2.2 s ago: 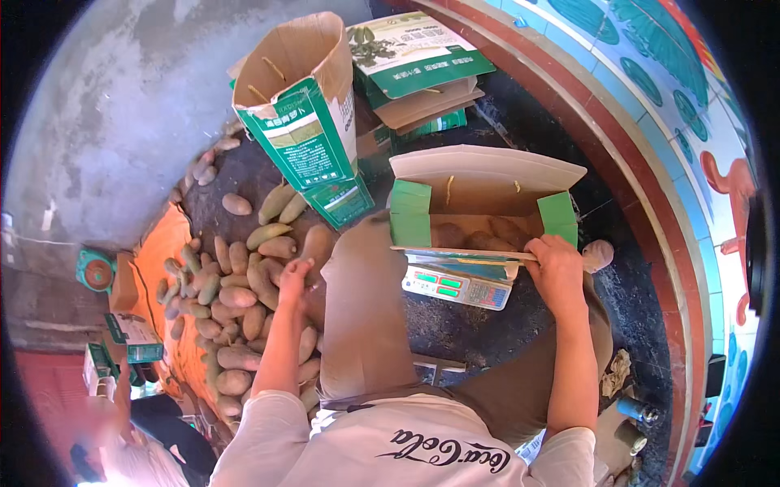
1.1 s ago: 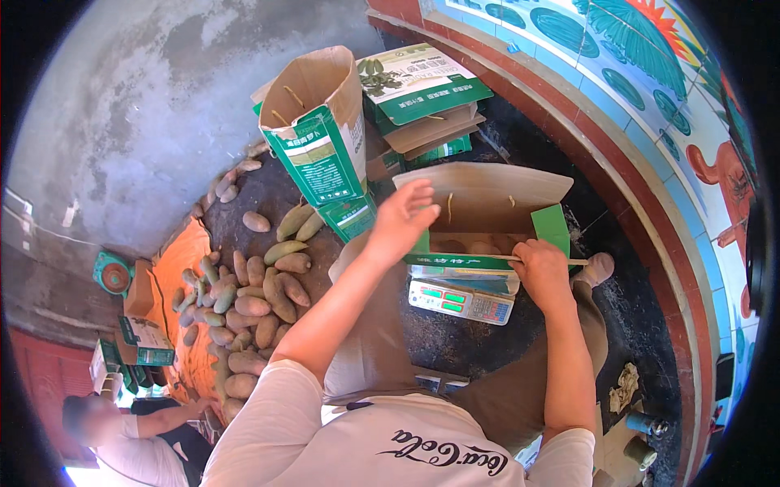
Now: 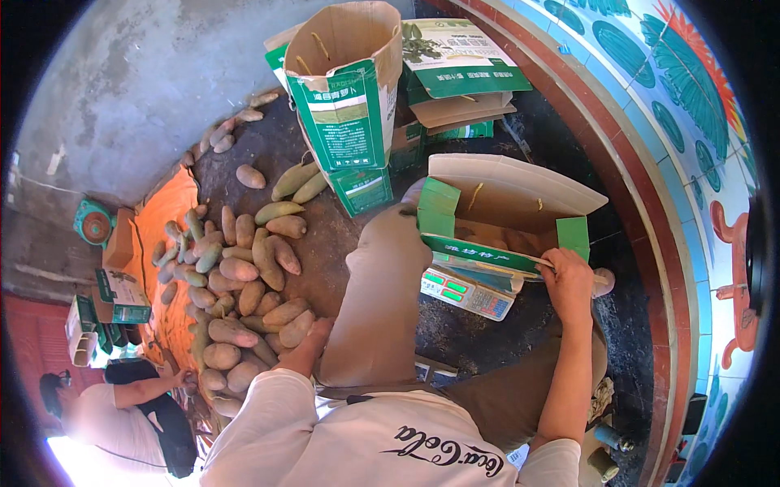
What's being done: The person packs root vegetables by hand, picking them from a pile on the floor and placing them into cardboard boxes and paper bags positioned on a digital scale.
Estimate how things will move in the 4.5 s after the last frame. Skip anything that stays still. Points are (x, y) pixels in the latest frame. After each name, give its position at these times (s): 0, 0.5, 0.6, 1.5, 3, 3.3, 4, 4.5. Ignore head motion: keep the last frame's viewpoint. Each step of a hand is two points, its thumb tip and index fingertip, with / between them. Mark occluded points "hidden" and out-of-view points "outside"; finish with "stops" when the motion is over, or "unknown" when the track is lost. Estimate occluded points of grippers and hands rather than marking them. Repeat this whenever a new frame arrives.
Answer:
green cardboard box of radishes: (506, 222) (490, 216) stops
thick brown radish: (296, 329) (296, 329) (296, 329) (286, 338) (421, 187) (492, 227) (523, 229) (523, 229)
left hand: (339, 325)/(337, 321) (331, 344)/(329, 337) (333, 349)/(331, 341) (308, 331)/(309, 325) (419, 192)/(389, 145) (489, 218)/(464, 155) (310, 256)/(287, 233) (334, 333)/(333, 321)
right hand: (545, 268)/(552, 264) (538, 260)/(544, 254) (538, 262)/(544, 255) (542, 261)/(546, 249) (529, 266)/(536, 259) (527, 265)/(535, 259) (532, 268)/(541, 260) (539, 266)/(545, 257)

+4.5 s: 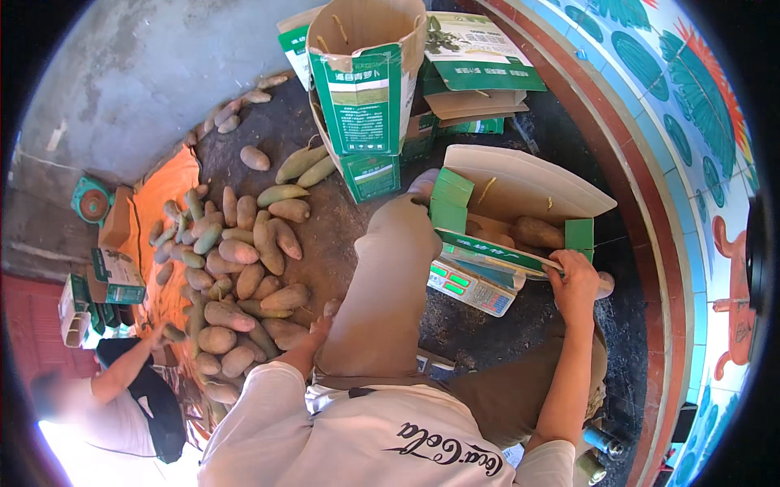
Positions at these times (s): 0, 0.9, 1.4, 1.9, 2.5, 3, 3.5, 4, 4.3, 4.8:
oval brown radish: (329, 310) (332, 321) (333, 325) (329, 306) (422, 165) (491, 215) stops
left hand: (339, 321)/(339, 308) (344, 318)/(341, 303) (347, 322)/(345, 315) (348, 292)/(335, 278) (439, 191)/(422, 142) (472, 199)/(472, 166) (370, 177)/(371, 174) (330, 190)/(333, 187) (322, 194)/(330, 193) (310, 249)/(307, 250)

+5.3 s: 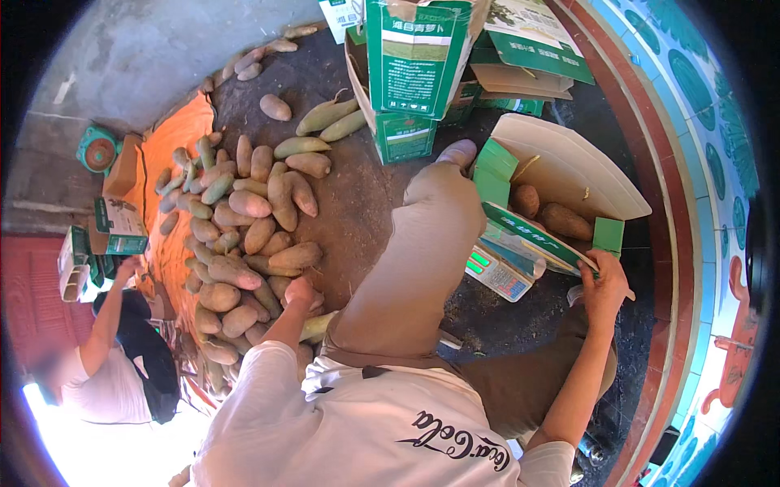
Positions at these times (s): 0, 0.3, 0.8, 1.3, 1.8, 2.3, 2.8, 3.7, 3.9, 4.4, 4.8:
reddish-brown radish: (292, 291) (298, 294) (298, 293) (314, 284) (451, 132) (559, 220) stops
green radish with long root: (317, 326) (317, 326) (317, 326) (317, 326) (317, 326) (317, 326) (317, 326) (298, 328) (306, 319) (333, 260) (363, 140)
left hand: (313, 285)/(311, 284) (304, 300)/(302, 287) (301, 314)/(298, 299) (331, 297)/(312, 281) (445, 161)/(452, 116) (416, 166)/(418, 138) (341, 283)/(337, 279) (333, 321)/(334, 314) (340, 315)/(339, 310) (336, 249)/(323, 238) (322, 143)/(307, 127)

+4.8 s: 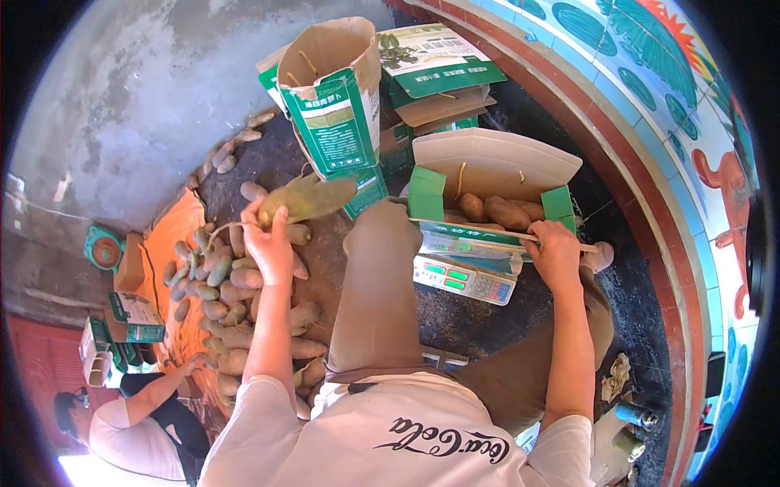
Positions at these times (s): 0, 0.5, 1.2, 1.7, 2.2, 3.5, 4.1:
green radish with long root: (307, 198) (443, 175) (457, 193) stops
plump brown radish: hidden hidden hidden (255, 382) (256, 383) (245, 357) (306, 200)
left hand: (281, 209)/(268, 200) (433, 164)/(424, 140) (322, 213)/(315, 199) (295, 334)/(290, 324) (273, 371)/(260, 349) (271, 358)/(263, 346) (300, 216)/(275, 196)

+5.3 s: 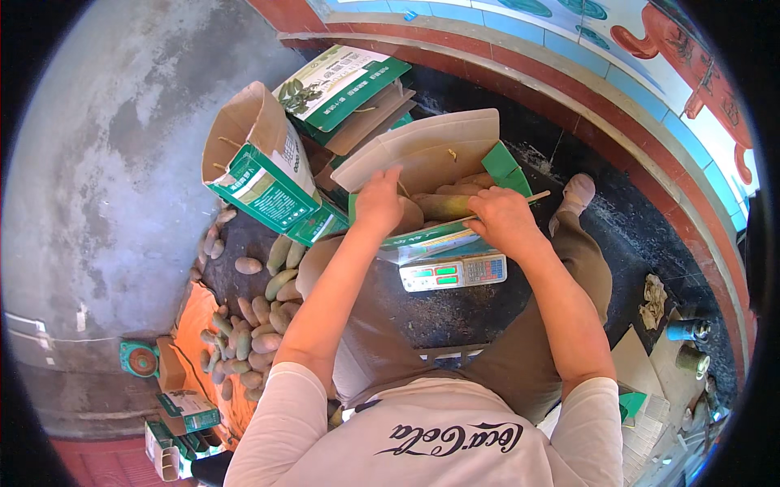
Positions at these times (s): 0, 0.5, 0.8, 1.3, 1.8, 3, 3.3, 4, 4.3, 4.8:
empty green cardboard box: (630, 399) (630, 399) (630, 399) (630, 399) (630, 399) (591, 429) (596, 430) (647, 365) (662, 279) (652, 309)
left hand: (405, 202)/(399, 171) (341, 202)/(334, 188) (323, 207)/(317, 196) (323, 206)/(318, 197) (325, 198)/(320, 189) (329, 204)/(328, 195) unknown
right hand: (474, 225)/(479, 213) (472, 227)/(480, 213) (467, 225)/(481, 208) (473, 208)/(485, 196) (496, 193)/(506, 186) (652, 394)/(668, 391) (645, 440)/(658, 437) (683, 328)/(683, 321) (680, 245)/(686, 236) (624, 290)/(641, 275)

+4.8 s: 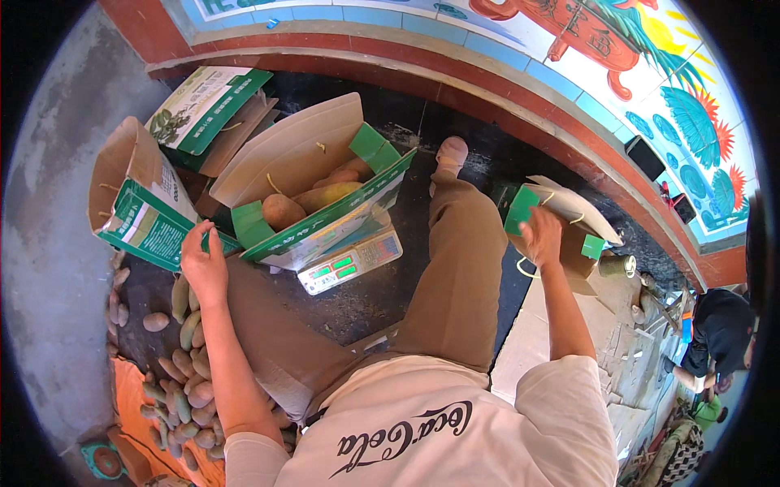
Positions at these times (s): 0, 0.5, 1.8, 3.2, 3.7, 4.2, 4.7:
green cardboard box of radishes: (312, 185) (312, 185) (312, 185) (306, 180) (313, 188) (428, 225) (557, 368)
empty green cardboard box: (556, 231) (554, 210) stops
left hand: (213, 231)/(209, 225) (217, 233)/(215, 226) (235, 222)/(229, 219) (292, 238)/(288, 228) (299, 245)/(294, 241) (388, 265)/(390, 267) (527, 341)/(519, 338)
right hand: (522, 226)/(534, 208) (550, 216)/(569, 196) (547, 232)/(559, 200) (316, 131)/(313, 113) (323, 154)/(327, 147) (489, 197)/(500, 198) (600, 357)/(602, 358)

